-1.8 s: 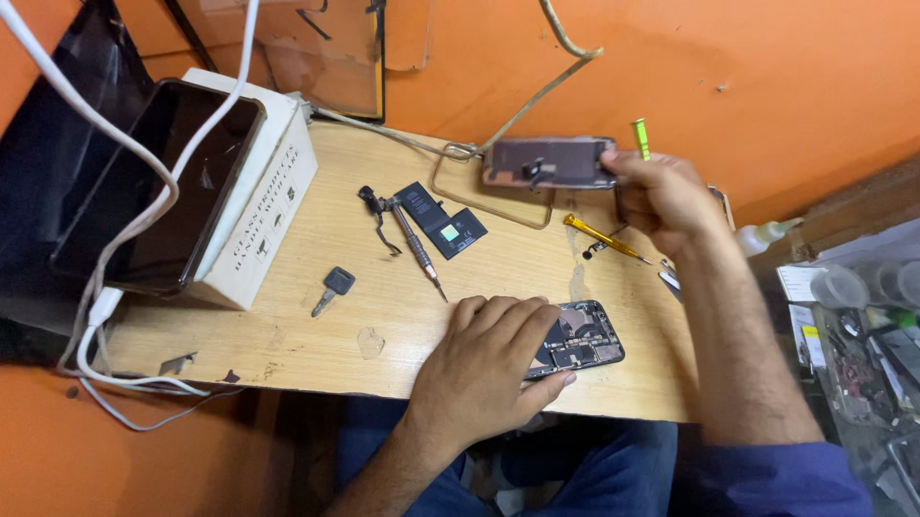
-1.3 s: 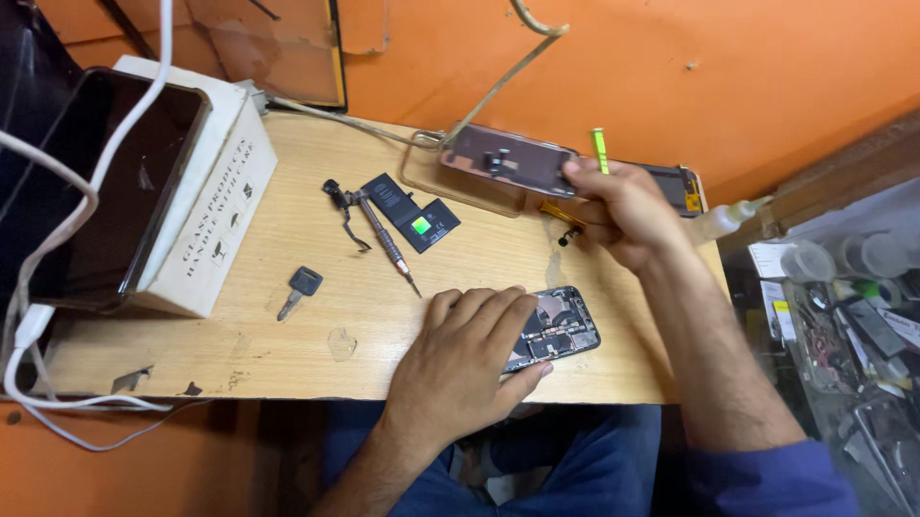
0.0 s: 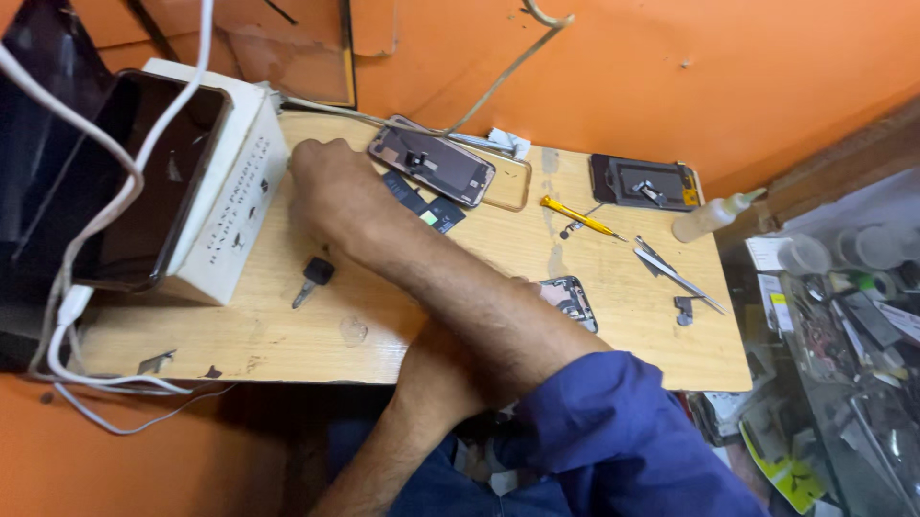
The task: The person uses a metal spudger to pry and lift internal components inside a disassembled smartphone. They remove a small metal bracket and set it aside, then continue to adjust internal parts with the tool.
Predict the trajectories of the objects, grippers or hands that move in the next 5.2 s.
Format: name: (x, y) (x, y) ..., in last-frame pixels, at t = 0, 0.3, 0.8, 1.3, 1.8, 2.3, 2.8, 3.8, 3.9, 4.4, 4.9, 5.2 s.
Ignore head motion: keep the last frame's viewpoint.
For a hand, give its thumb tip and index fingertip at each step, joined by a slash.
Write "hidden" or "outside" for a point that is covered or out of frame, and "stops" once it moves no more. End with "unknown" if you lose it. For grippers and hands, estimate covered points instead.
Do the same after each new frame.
opened smartphone body: (561, 306) (542, 316) (552, 320) (559, 324) (578, 336) (572, 333) (564, 343) stops
slim silver precision screwdriver: (474, 141) (474, 141) (479, 143) (590, 128) (640, 266) (679, 375) (654, 369) (624, 319) (622, 317) (628, 320) (620, 313) (623, 311)
left hand: (538, 350)/(534, 287) (548, 357)/(527, 291) (555, 361)/(532, 306) (559, 359)/(536, 304) (523, 341)/(551, 329) (533, 347)/(554, 330) (528, 370)/(547, 347) (532, 380)/(523, 354) (525, 385)/(518, 363) (530, 382)/(517, 364) (529, 372)/(519, 358) (536, 372)/(521, 356)
right hand: (294, 200)/(311, 175) (420, 223)/(437, 217) (514, 155)/(520, 136) (617, 126)/(634, 112) (703, 424)/(697, 406) (668, 408)/(655, 382) (725, 401)/(648, 383) (632, 383)/(674, 374) (640, 394)/(665, 373) (639, 376)/(673, 367) (663, 375)/(665, 356) (660, 381)/(672, 362)

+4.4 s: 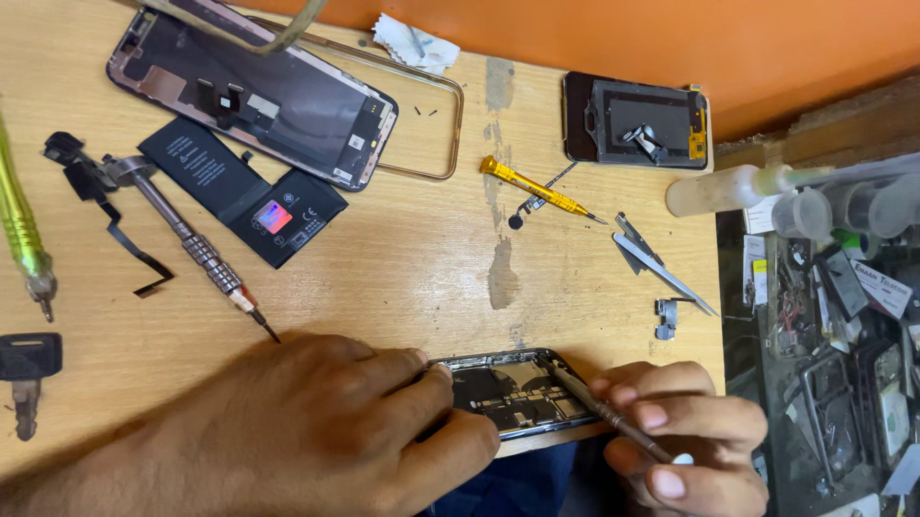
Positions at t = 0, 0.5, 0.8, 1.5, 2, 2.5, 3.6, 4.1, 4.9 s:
opened smartphone body: (497, 395) (497, 396) (495, 396) (497, 400) (494, 400) (485, 407) stops
slim silver precision screwdriver: (611, 414) (601, 402) (607, 405) (608, 397) (713, 374) (685, 200) (688, 422) (610, 398) (606, 402)
left hand: (441, 481)/(424, 433) (439, 470)/(425, 433) (450, 469)/(429, 431) (446, 424)/(430, 427) (454, 428)/(427, 426) (445, 434)/(421, 433) (440, 441)/(420, 438) (444, 435)/(420, 434) (446, 433)/(416, 435)
right hand: (605, 443)/(663, 465) (645, 470)/(652, 435) (641, 485)/(664, 458) (625, 451)/(661, 421) (736, 364)/(869, 360) (640, 231)/(695, 164) (647, 402)/(845, 473) (617, 394)/(699, 416) (609, 401)/(680, 420)

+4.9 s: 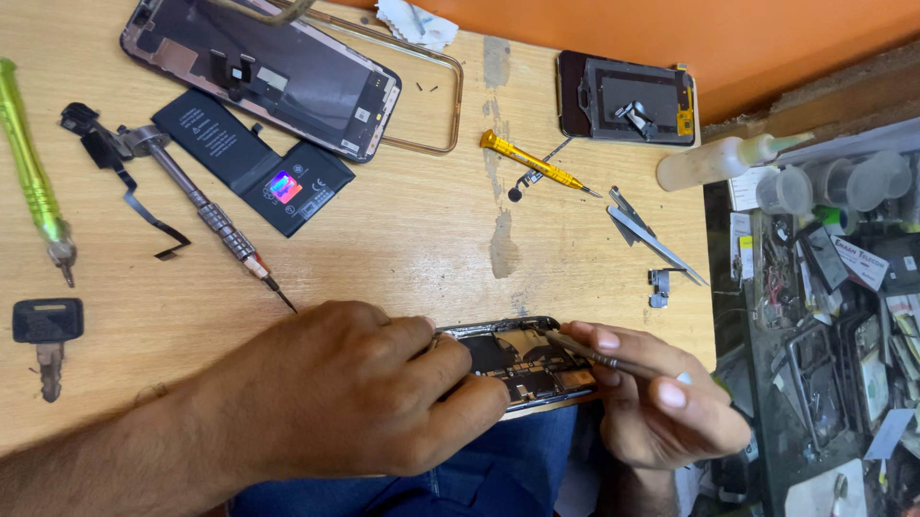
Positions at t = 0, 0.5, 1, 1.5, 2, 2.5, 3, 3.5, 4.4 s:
slim silver precision screwdriver: (607, 360) (580, 376) (586, 372) (592, 370) (598, 358) (682, 340) (705, 199) (700, 200) (643, 346)
left hand: (459, 388)/(431, 390) (456, 394)/(437, 391) (455, 390)/(429, 390) (454, 398)/(428, 398) (457, 390)/(436, 392) (455, 394)/(435, 390) (484, 468)/(440, 402) (460, 455)/(432, 404) (477, 453)/(442, 400)
right hand: (609, 360)/(676, 372) (585, 414)/(618, 428) (596, 422)/(625, 410) (591, 411)/(628, 388) (600, 393)/(647, 369) (706, 342)/(825, 344) (638, 227)/(740, 145) (626, 232)/(764, 147) (619, 343)/(739, 350)

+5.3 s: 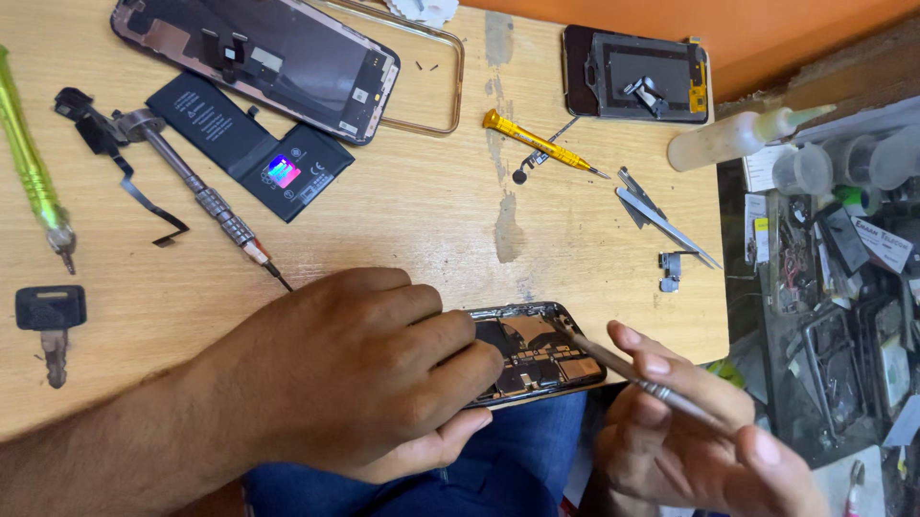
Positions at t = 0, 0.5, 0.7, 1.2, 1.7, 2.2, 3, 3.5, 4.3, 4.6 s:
opened smartphone body: (506, 355) (496, 356) (494, 357) (495, 358) (491, 355) (488, 359) stops
slim silver precision screwdriver: (650, 386) (574, 367) (572, 364) (566, 367) (547, 374) (551, 378) (548, 376) (558, 374) (583, 353) (582, 350)
right hand: (646, 370)/(749, 410) (584, 372)/(663, 396) (581, 369)/(659, 396) (575, 376)/(650, 403) (543, 405)/(578, 424) (542, 438)/(584, 431) (550, 391)/(601, 427) (550, 391)/(611, 407) (602, 362)/(675, 371) (600, 359)/(666, 368)

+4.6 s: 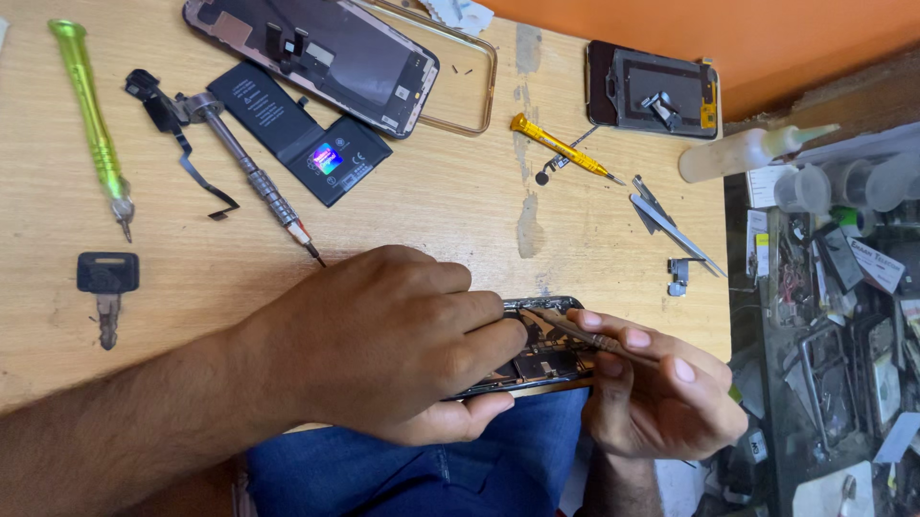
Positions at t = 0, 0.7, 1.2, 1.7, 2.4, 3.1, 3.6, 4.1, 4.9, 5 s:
slim silver precision screwdriver: (601, 340) (571, 372) (575, 362) (578, 359) (701, 340) (606, 340) (600, 345) (598, 350) (594, 357) (592, 357)
right hand: (617, 350)/(682, 358) (560, 393)/(601, 423) (570, 380)/(617, 408) (588, 378)/(637, 402) (720, 342)/(853, 367) (619, 349)/(685, 353) (613, 349)/(678, 359) (606, 363)/(665, 389) (605, 370)/(664, 390) (596, 369)/(660, 397)

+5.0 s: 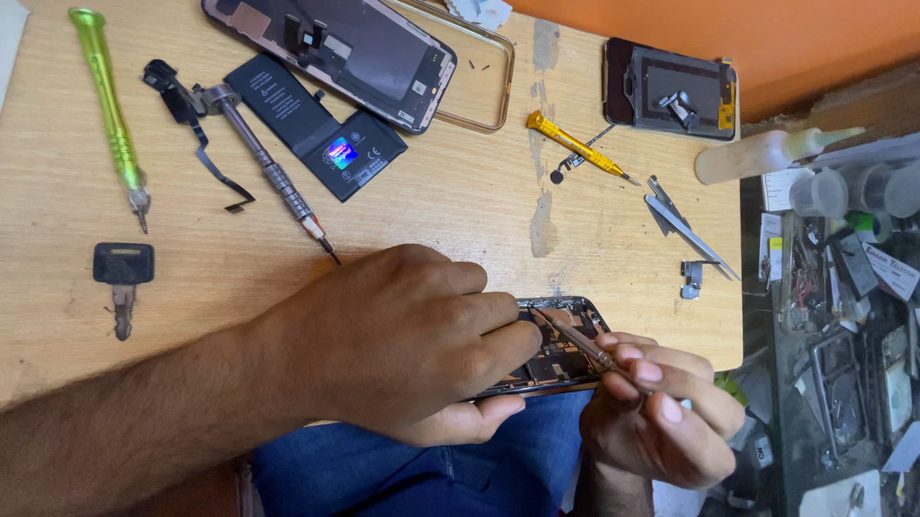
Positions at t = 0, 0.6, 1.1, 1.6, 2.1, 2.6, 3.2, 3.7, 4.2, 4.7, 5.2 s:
slim silver precision screwdriver: (605, 358) (584, 370) (581, 367) (587, 365) (593, 361) (603, 344) (616, 336) (624, 319) (625, 313) (667, 312) (737, 202)
left hand: (506, 412)/(479, 353) (501, 414)/(481, 350) (503, 416)/(478, 351) (500, 415)/(477, 350) (497, 411)/(474, 348) (501, 415)/(472, 354) (505, 414)/(475, 352) (500, 422)/(482, 353) (503, 422)/(503, 344) (501, 422)/(482, 356) (500, 417)/(508, 344)
right hand: (609, 370)/(675, 399) (578, 388)/(632, 415) (588, 398)/(628, 417) (579, 396)/(636, 417) (608, 375)/(677, 398) (630, 358)/(701, 365) (641, 342)/(713, 339) (644, 321)/(705, 311) (640, 312)/(699, 301) (691, 307)/(764, 289) (673, 221)/(779, 150)

